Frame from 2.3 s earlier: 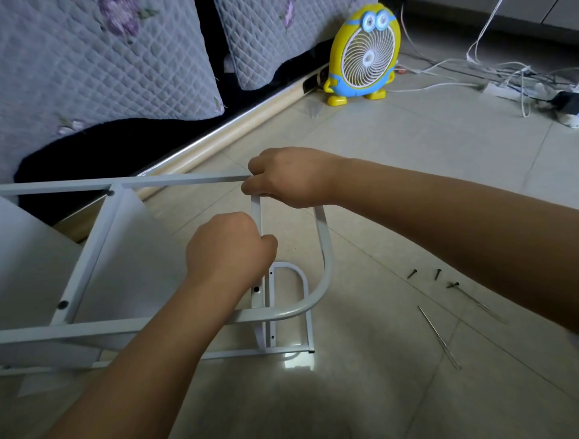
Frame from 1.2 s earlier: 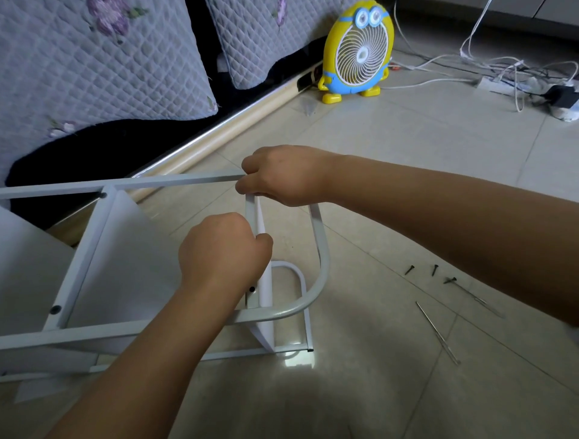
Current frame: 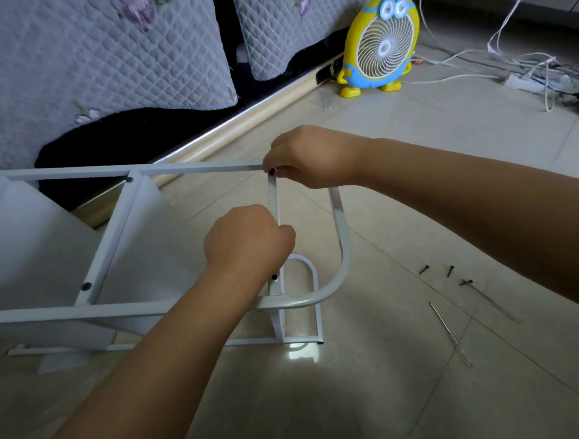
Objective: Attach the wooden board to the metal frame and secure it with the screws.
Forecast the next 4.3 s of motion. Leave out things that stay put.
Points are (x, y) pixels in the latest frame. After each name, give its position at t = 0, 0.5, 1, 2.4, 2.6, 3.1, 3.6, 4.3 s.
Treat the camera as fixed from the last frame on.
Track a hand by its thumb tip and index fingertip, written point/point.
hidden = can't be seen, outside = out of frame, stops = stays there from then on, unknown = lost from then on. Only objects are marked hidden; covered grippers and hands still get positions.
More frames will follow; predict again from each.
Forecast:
white wooden board: (279, 272) (274, 275) (271, 263) (283, 280) (285, 280) (288, 279) (280, 283) (276, 284)
clear-handled screwdriver: (495, 303) (495, 303) (495, 303) (495, 303) (495, 303) (480, 310) (406, 196) (298, 119)
thin metal screwdriver: (451, 335) (451, 335) (451, 335) hidden (441, 326) (434, 328) stops
left hand: (276, 225)/(269, 244) (278, 217)/(270, 241) (278, 220)/(271, 245) (269, 211)/(267, 158) (271, 216)/(268, 160) (269, 214)/(269, 159) (272, 210)/(269, 157) (274, 203)/(261, 187)
right hand: (273, 165)/(265, 165) (275, 166)/(262, 160) (264, 170)/(268, 160) (426, 307)/(420, 302) (430, 306)/(424, 302) (481, 313)/(481, 313) (406, 203)/(401, 195) (326, 147)/(319, 123)

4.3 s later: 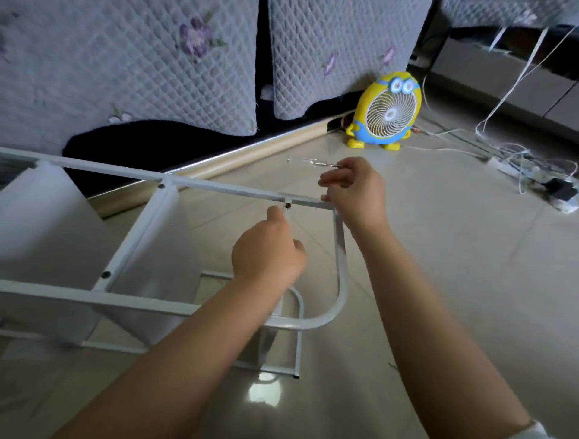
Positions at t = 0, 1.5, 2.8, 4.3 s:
clear-handled screwdriver: (318, 164) (325, 173) (292, 160) (285, 162)
left hand: (284, 230)/(274, 214) (293, 231)/(270, 249) (293, 230)/(270, 249) (288, 234)/(277, 247)
right hand: (336, 190)/(333, 170) (318, 159)/(309, 186) (283, 146)/(303, 173) (274, 109)/(300, 139)

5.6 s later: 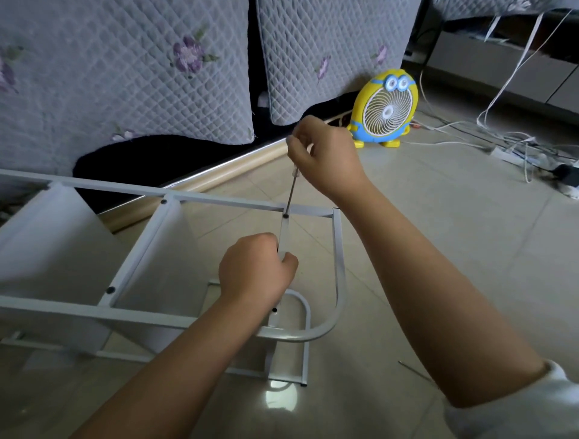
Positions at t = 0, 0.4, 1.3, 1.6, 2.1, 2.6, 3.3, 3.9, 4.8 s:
white wooden board: (275, 303) (274, 302) (275, 304) (276, 300) (281, 280) stops
clear-handled screwdriver: (296, 174) (291, 173) (289, 177) (285, 179) (393, 171) (414, 331) (388, 331) stops
black screw: hidden (430, 334) (430, 334) (430, 334) (430, 334) (430, 334) (424, 331) (420, 329) (290, 268)
left hand: (283, 247)/(269, 263) (283, 246)/(269, 260) (283, 244)/(269, 259) (282, 243)/(269, 258) (291, 237)/(275, 224) (358, 256)/(356, 247) (353, 259)/(359, 253) (368, 252)/(364, 252) (300, 299)/(256, 322)
right hand: (289, 137)/(292, 151) (295, 146)/(283, 153) (285, 148)/(287, 160) (277, 145)/(283, 161) (408, 153)/(397, 161) (411, 343)/(405, 336) (420, 330)/(416, 324) (422, 332)/(424, 335) (305, 259)/(292, 256)

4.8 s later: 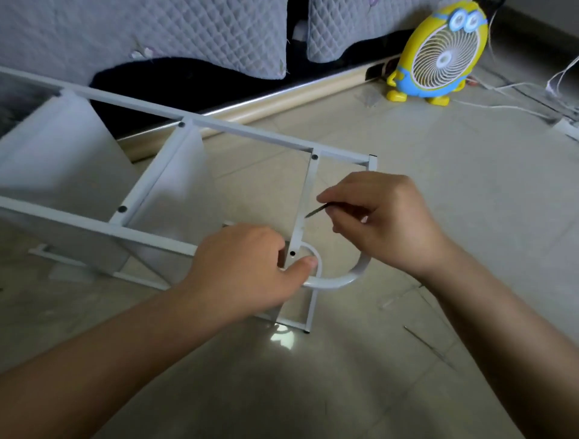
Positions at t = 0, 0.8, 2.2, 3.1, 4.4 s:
white metal shelf frame: (176, 195) (182, 200) (189, 202) stops
white wooden board: (291, 240) (291, 240) (292, 223) (293, 229) (295, 224)
black screw: (317, 211) (287, 257) (277, 263) (286, 259) (292, 256)
left hand: (321, 248)/(271, 265) (290, 266)/(266, 278) (291, 279)/(259, 261) (286, 281)/(269, 273) (278, 266)/(262, 260)
right hand: (332, 207)/(317, 202) (318, 242)/(297, 248) (296, 252)/(310, 269) (291, 239)/(306, 248) (299, 241)/(296, 245)

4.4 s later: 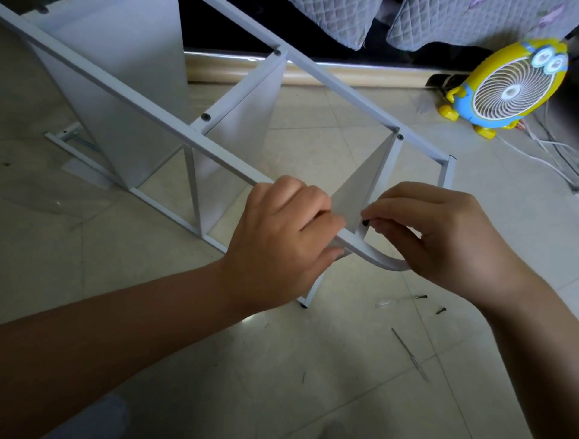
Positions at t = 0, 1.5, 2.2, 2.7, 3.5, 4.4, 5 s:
white metal shelf frame: (226, 140) (335, 166) (319, 171) (336, 171) (318, 157) (274, 121) (251, 83)
white wooden board: (357, 195) (382, 189) (382, 189) (382, 189) (382, 189) (395, 160) (380, 126)
clear-handled screwdriver: (396, 300) (396, 300) (396, 300) (395, 302) (427, 272) (524, 167) (519, 76)
left hand: (345, 228)/(327, 217) (429, 225)/(447, 236) (423, 224)/(427, 226) (418, 229)/(421, 240) (457, 213)/(451, 216) (405, 195)/(374, 177) (407, 143)/(378, 131)
right hand: (374, 210)/(364, 214) (413, 355)/(416, 352) (411, 348)/(413, 345) (413, 302)/(410, 296) (403, 285)/(405, 284) (490, 170)/(465, 186) (485, 106)/(489, 89)

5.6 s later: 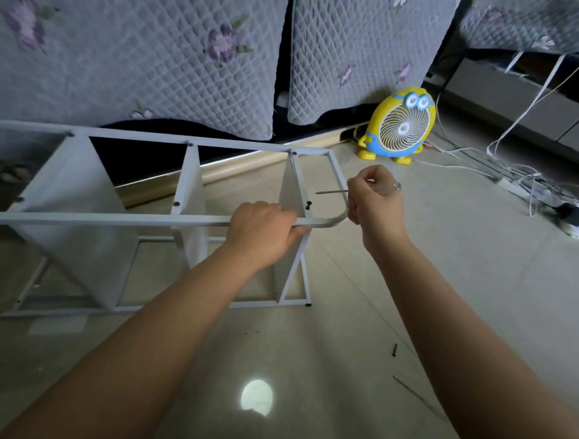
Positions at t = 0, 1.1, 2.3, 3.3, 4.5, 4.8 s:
white metal shelf frame: (167, 217) (177, 217) (174, 213) (178, 216) stops
clear-handled screwdriver: (360, 190) (333, 172) (319, 162) (335, 173) (324, 166) (331, 170)
left hand: (310, 216)/(287, 221) (289, 219)/(296, 215) (278, 221)/(294, 224) (277, 224)/(295, 225) (285, 222)/(295, 228) (286, 223)/(295, 228)
right hand: (349, 184)/(356, 188) (328, 144)/(329, 172) (327, 128)/(313, 127) (346, 133)/(341, 155) (322, 124)/(334, 147) (336, 120)/(353, 154)

